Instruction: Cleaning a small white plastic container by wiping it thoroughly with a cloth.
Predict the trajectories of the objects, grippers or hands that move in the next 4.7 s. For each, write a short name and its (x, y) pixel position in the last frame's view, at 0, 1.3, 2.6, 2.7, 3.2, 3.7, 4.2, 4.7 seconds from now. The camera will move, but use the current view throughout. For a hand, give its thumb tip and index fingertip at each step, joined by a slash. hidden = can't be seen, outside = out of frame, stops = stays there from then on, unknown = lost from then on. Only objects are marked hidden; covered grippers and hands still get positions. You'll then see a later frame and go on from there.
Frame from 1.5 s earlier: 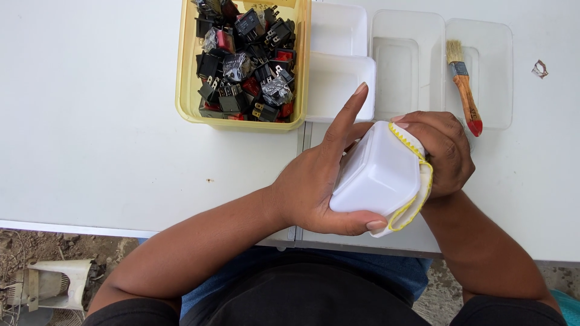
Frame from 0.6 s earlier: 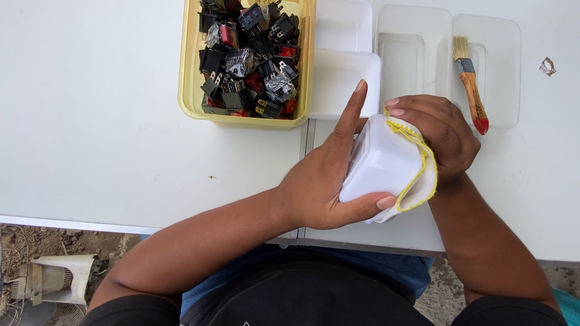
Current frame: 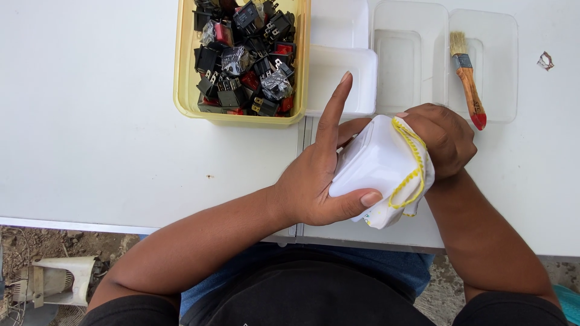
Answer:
small white plastic container: (373, 166) (370, 151) (368, 157) (366, 161) (370, 170) (385, 163) (346, 138) (354, 133)
white cloth with yellow trim: (408, 177) (397, 158) (471, 143) (466, 204) (490, 196) (515, 105) (425, 160) (394, 148)
left hand: (378, 195)/(344, 79) (378, 176)/(331, 69) (389, 187)/(339, 71) (389, 190)/(341, 74) (386, 202)/(346, 80) (385, 219)/(347, 84) (314, 168)/(315, 60) (343, 193)/(325, 69)
right hand: (396, 133)/(406, 121) (402, 111)/(401, 110) (424, 178)/(415, 156) (427, 187)/(415, 162) (450, 171)/(399, 135) (534, 114)/(557, 109) (455, 234)/(438, 176) (385, 137)/(373, 131)

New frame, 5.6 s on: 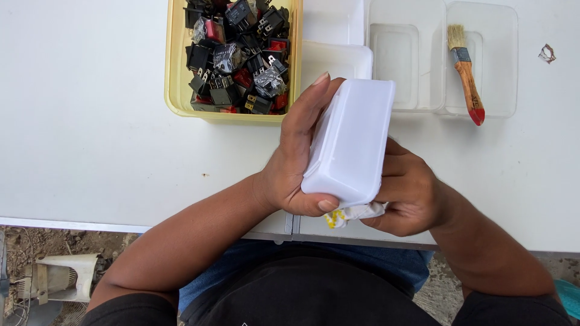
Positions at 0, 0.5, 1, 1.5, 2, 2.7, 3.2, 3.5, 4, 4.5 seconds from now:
small white plastic container: (353, 140) (354, 150) (337, 128) (368, 164) (387, 164) (389, 118) (354, 53) (339, 85) stops
white cloth with yellow trim: (353, 214) (351, 222) (379, 193) (426, 151) (471, 126) (458, 154) (400, 82) (394, 104) (402, 118) (424, 26)
left hand: (331, 206)/(323, 83) (321, 205)/(335, 86) (319, 174)/(303, 53) (382, 224)/(351, 70) (387, 223)/(366, 101) (376, 164)/(367, 143) (392, 231)/(399, 244) (390, 231)/(391, 244) (342, 203)/(344, 192) (343, 159)/(342, 152)
right hand: (361, 214)/(352, 202) (365, 223)/(345, 206) (415, 188)/(375, 165) (442, 190)/(414, 191) (514, 122)/(474, 139) (419, 153)/(423, 143) (384, 90)/(352, 80) (359, 119)/(335, 114) (417, 112)/(389, 87) (430, 18)/outside

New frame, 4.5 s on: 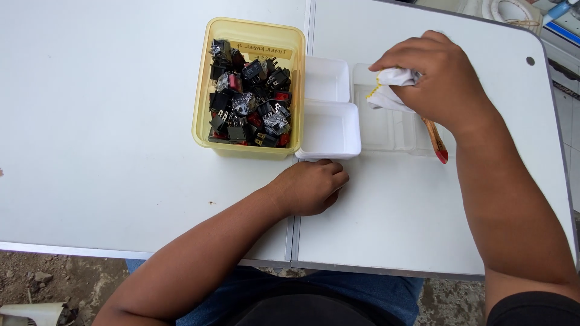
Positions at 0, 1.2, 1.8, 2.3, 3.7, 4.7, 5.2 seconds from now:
white cloth with yellow trim: (392, 89) (395, 53) (405, 80) (465, 108) (447, 140) (475, 141) (412, 187)
small white plastic container: (326, 81) (357, 29) (372, 51) (466, 55) (411, 101) (437, 96) (369, 168)
left hand: (333, 193)/(332, 186) (338, 191)/(344, 180) (340, 192)/(350, 178) (336, 191)/(339, 187) (339, 191)/(352, 174) (353, 211)/(363, 208) (366, 214)/(336, 139)
right hand: (397, 84)/(375, 68) (382, 14)/(392, 18) (389, 55)/(386, 52) (444, 63)/(444, 56) (427, 111)/(422, 120) (454, 104)/(446, 103) (384, 153)/(385, 155)

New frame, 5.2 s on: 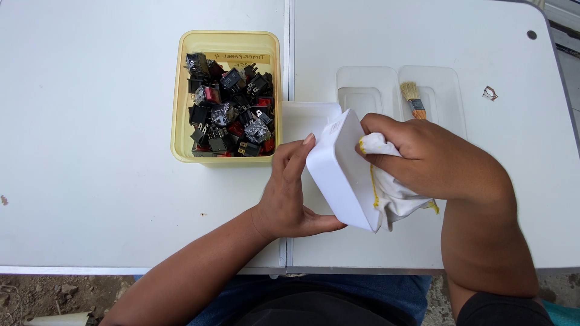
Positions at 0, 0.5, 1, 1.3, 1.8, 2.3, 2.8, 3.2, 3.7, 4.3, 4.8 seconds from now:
white cloth with yellow trim: (394, 186) (422, 136) (385, 125) (346, 130) (366, 206) (376, 222) (369, 204) (368, 190) (367, 177) (366, 172) (357, 169)
small white plastic container: (344, 170) (331, 193) (320, 190) (326, 183) (330, 183) (339, 187) (321, 179) (333, 183) (333, 190) (337, 187) (319, 164)
left hand: (352, 216)/(308, 143) (336, 242)/(304, 155) (326, 232)/(305, 140) (328, 221)/(303, 139) (329, 221)/(310, 152) (334, 224)/(320, 165) (323, 220)/(296, 148) (332, 219)/(308, 159) (325, 231)/(312, 176) (336, 222)/(316, 167) (325, 204)/(297, 125)
right hand: (363, 152)/(366, 154) (429, 180)/(446, 106) (338, 162)/(331, 173) (343, 182)/(332, 163) (357, 193)/(339, 194) (356, 197)/(352, 195) (338, 202)/(329, 188) (338, 180)/(332, 172) (327, 192)/(345, 147) (331, 163)/(337, 146) (326, 185)/(338, 175)

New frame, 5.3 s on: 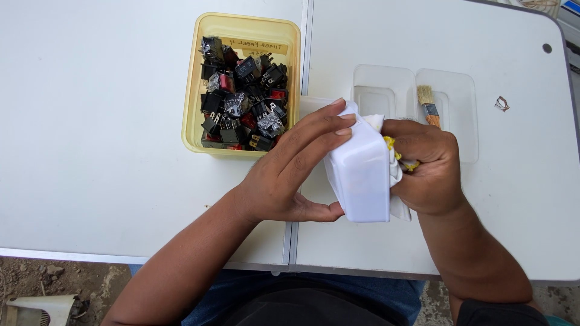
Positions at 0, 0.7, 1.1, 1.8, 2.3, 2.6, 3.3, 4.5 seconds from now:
white cloth with yellow trim: (394, 163) (410, 174) (412, 182) (407, 185) (398, 151) (389, 164) (387, 163) (400, 154)
small white plastic container: (360, 168) (369, 175) (370, 174) (362, 174) (367, 174) (355, 167) (350, 159) (362, 174)
left hand: (355, 205)/(347, 137) (358, 206)/(363, 155) (344, 209)/(366, 171) (347, 208)/(351, 162) (357, 209)/(350, 153) (350, 199)/(342, 146) (351, 194)/(332, 137) (358, 214)/(345, 134)
right hand: (360, 170)/(378, 169) (373, 173)/(375, 167) (374, 193)/(370, 179) (375, 197)/(373, 178) (359, 147)/(364, 135) (362, 180)/(358, 173) (356, 152)/(358, 149) (358, 137)/(361, 129)

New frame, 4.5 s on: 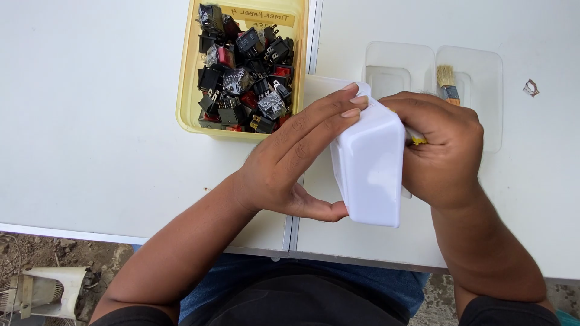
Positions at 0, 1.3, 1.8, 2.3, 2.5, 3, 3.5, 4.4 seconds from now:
white cloth with yellow trim: (414, 141) (414, 166) (416, 176) (414, 172) (414, 197) (405, 171) (351, 178) (409, 157)
small white plastic container: (370, 163) (364, 159) (367, 167) (366, 170) (366, 163) (366, 154) (337, 150) (391, 180)
left hand: (363, 206)/(353, 118) (359, 205)/(348, 111) (358, 214)/(350, 118) (355, 218)/(347, 115) (358, 208)/(352, 121) (358, 210)/(343, 107) (323, 130)/(348, 157) (378, 193)/(385, 203)
right hand: (367, 121)/(371, 113) (385, 190)/(375, 160) (392, 198)/(382, 172) (376, 187)/(376, 157) (381, 166)/(361, 157) (375, 168)/(359, 151) (325, 185)/(334, 182) (405, 198)/(390, 180)

